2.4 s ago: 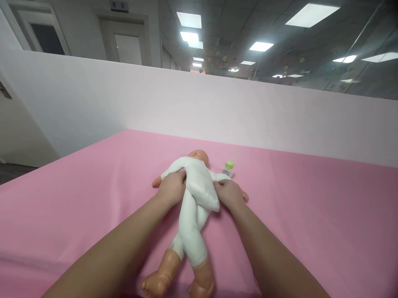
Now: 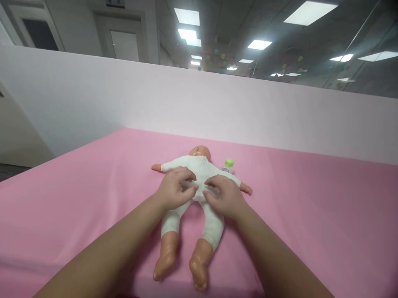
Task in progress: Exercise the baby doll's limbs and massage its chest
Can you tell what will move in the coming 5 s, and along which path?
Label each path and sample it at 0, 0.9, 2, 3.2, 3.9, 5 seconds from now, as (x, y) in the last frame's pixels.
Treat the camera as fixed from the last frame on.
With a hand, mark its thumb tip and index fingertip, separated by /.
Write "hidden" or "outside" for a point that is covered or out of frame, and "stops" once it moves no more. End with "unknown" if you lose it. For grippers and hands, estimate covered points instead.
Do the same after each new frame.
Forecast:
left hand: (195, 187)/(196, 182) (198, 184)/(198, 189) (191, 189)/(197, 185) (192, 186)/(198, 173) (196, 174)/(195, 178) (194, 177)/(198, 165)
right hand: (206, 194)/(205, 186) (212, 190)/(204, 191) (209, 186)/(204, 187) (204, 188)/(202, 175) (207, 177)/(205, 179) (203, 180)/(203, 168)

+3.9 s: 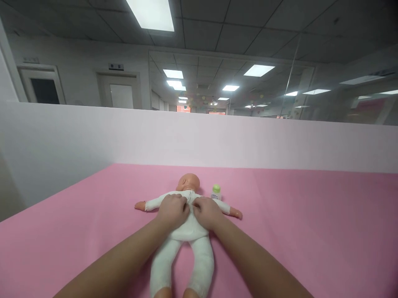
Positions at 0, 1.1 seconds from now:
left hand: (186, 205)/(185, 209) (184, 208)/(188, 195)
right hand: (197, 207)/(195, 209) (194, 210)/(193, 197)

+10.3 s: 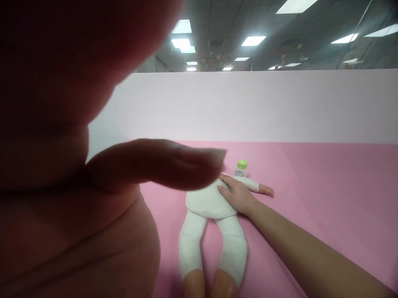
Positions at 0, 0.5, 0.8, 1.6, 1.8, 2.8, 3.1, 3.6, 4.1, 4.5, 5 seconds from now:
baby doll with white cloth body: (210, 195) (210, 191) (213, 192) (212, 205) (212, 204) (214, 200) (213, 200) (214, 199) stops
right hand: (220, 186)/(218, 175) (220, 186)/(219, 173) (220, 185)/(218, 174) (222, 194)/(217, 189) (222, 190)/(219, 187) (221, 197)/(233, 203) (219, 201)/(226, 210) (218, 195)/(221, 202) (216, 193)/(213, 191) (216, 190)/(217, 178) (215, 192)/(217, 177)

